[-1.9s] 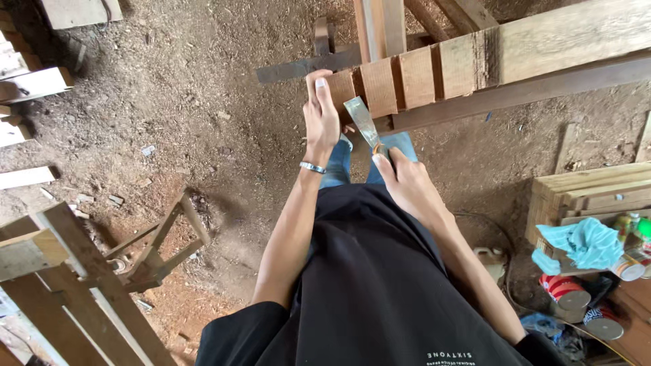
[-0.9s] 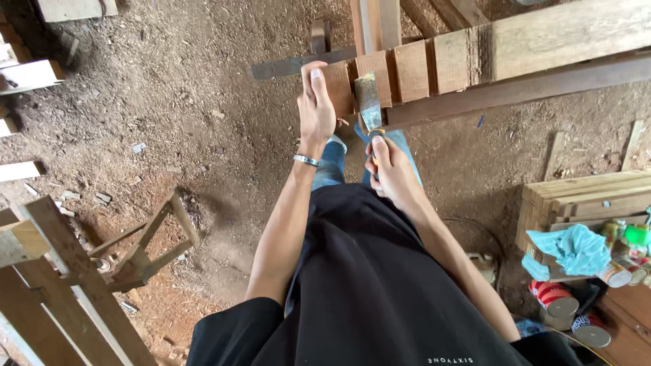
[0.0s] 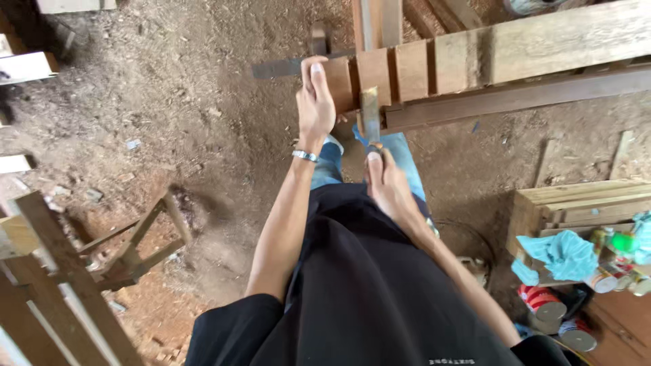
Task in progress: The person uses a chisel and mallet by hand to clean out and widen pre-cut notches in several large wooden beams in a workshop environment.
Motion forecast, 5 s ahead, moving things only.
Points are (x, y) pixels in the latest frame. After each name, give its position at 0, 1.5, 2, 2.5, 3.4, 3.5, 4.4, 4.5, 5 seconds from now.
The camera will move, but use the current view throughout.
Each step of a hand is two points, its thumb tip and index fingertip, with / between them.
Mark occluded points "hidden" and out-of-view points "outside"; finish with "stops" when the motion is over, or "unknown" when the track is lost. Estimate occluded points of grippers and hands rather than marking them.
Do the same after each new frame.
metal scraper with black and orange handle: (372, 129) (369, 106) (370, 112) (369, 115) (434, 111) (430, 114) (427, 108) (427, 105) (420, 104)
left hand: (315, 66)/(324, 61) (313, 71)/(323, 66) (313, 72)/(321, 67) (313, 71)/(322, 67) (349, 79)/(344, 50) (333, 41)/(330, 19) (359, 108)/(353, 40) (359, 102)/(351, 42) (369, 105)/(360, 65)
right hand: (373, 150)/(367, 162) (371, 129)/(364, 148) (376, 134)/(369, 152) (376, 134)/(365, 154) (433, 136)/(416, 149) (428, 138)/(414, 150) (427, 133)/(413, 138) (427, 130)/(412, 136) (420, 129)/(407, 135)

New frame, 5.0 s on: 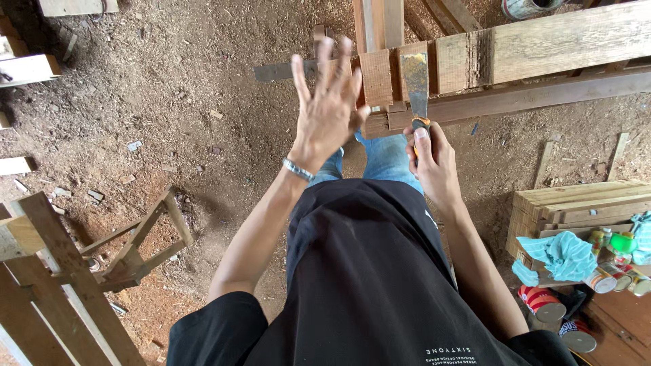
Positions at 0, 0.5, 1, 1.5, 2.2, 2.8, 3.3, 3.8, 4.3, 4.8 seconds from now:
metal scraper with black and orange handle: (419, 102) (439, 94) (408, 128) (422, 139) (478, 108) (485, 115) (510, 124) (500, 140) (491, 151) (481, 136)
left hand: (368, 103)/(358, 62) (374, 125)/(352, 115) (366, 121)/(366, 57) (362, 119)/(357, 72) (442, 123)/(446, 48) (439, 120)/(457, 53) (436, 125)/(457, 56) (443, 120)/(456, 52) stops
right hand: (419, 127)/(406, 134) (436, 124)/(422, 126) (410, 156)/(401, 155) (417, 174)/(441, 150) (473, 134)/(464, 138) (481, 138)/(466, 146) (521, 149)/(500, 153) (497, 167)/(488, 171) (483, 172)/(469, 180) (468, 173)/(494, 142)

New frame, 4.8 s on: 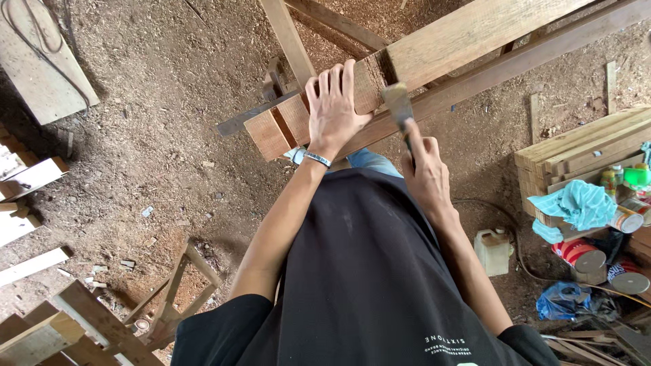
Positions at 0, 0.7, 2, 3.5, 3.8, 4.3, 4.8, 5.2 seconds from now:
metal scraper with black and orange handle: (404, 119) (393, 115) (386, 81) (402, 130) (393, 105) (388, 71) (395, 76) (403, 81)
left hand: (371, 115)/(348, 57) (359, 117)/(348, 59) (370, 108)/(345, 54) (367, 112)/(341, 57) (356, 108)/(338, 55) (365, 105)/(340, 54) stops
right hand: (407, 153)/(415, 120) (394, 144)/(393, 116) (390, 106)/(387, 78) (407, 149)/(404, 124) (398, 133)/(396, 108) (395, 101)/(393, 74) (402, 109)/(402, 82) (409, 113)/(408, 87)

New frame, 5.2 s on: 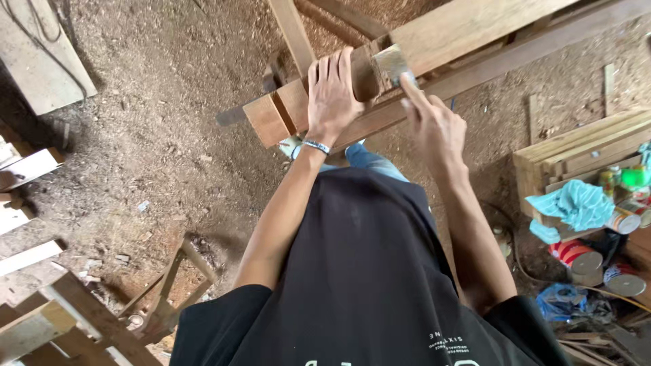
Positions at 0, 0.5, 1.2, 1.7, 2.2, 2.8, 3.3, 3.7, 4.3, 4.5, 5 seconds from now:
metal scraper with black and orange handle: (402, 76) (405, 98) (399, 99) (396, 98) (389, 82) (405, 106) (407, 118) (401, 113) (400, 111) (414, 124) (381, 88)
right hand: (408, 109)/(407, 82) (408, 123)/(406, 97) (397, 118)/(397, 92) (402, 124)/(400, 98) (396, 114)/(395, 87) (408, 133)/(406, 109) (409, 143)/(409, 119) (405, 135)/(402, 111) (403, 135)/(401, 112) (415, 146)/(415, 124) (389, 115)/(385, 90)

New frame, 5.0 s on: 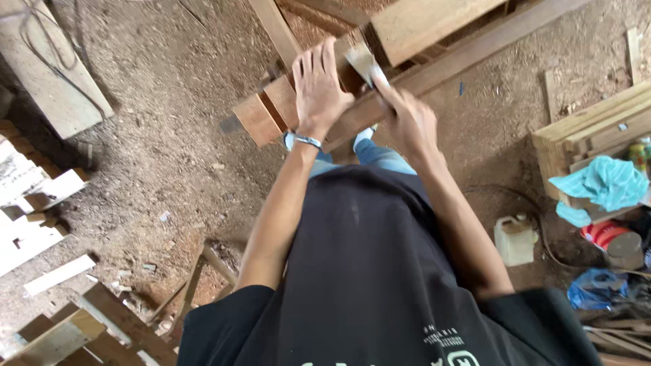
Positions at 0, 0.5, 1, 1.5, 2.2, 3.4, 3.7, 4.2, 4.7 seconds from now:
metal scraper with black and orange handle: (373, 73) (371, 55) (392, 84) (364, 45) (396, 93) (367, 53) (383, 66) (371, 47) (386, 74)
right hand: (384, 101)/(377, 75) (380, 82)/(375, 56) (397, 106)/(393, 81) (370, 73)/(367, 46) (399, 112)/(397, 86) (376, 76)/(371, 50) (392, 93)/(390, 67) (378, 76)/(374, 47) (390, 97)/(386, 70)

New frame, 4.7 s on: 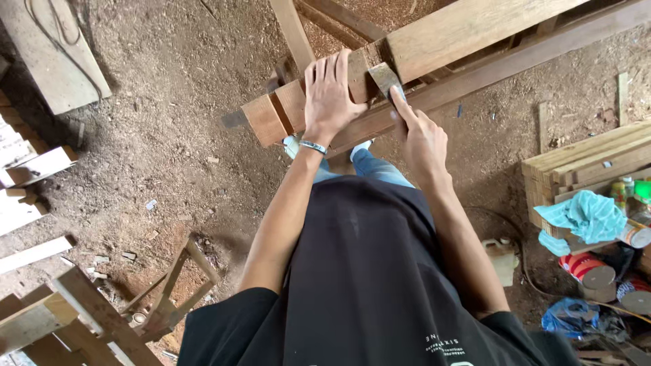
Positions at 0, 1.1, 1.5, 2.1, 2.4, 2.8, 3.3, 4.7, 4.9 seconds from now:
metal scraper with black and orange handle: (394, 90) (386, 95) (400, 99) (404, 117) (397, 83) (399, 102) (396, 89) (412, 110) (398, 96)
right hand: (396, 113)/(394, 87) (394, 117)/(391, 91) (402, 126)/(402, 102) (405, 137)/(403, 111) (400, 111)/(398, 85) (403, 126)/(402, 101) (397, 118)/(397, 90) (412, 139)/(411, 115) (407, 127)/(405, 102)

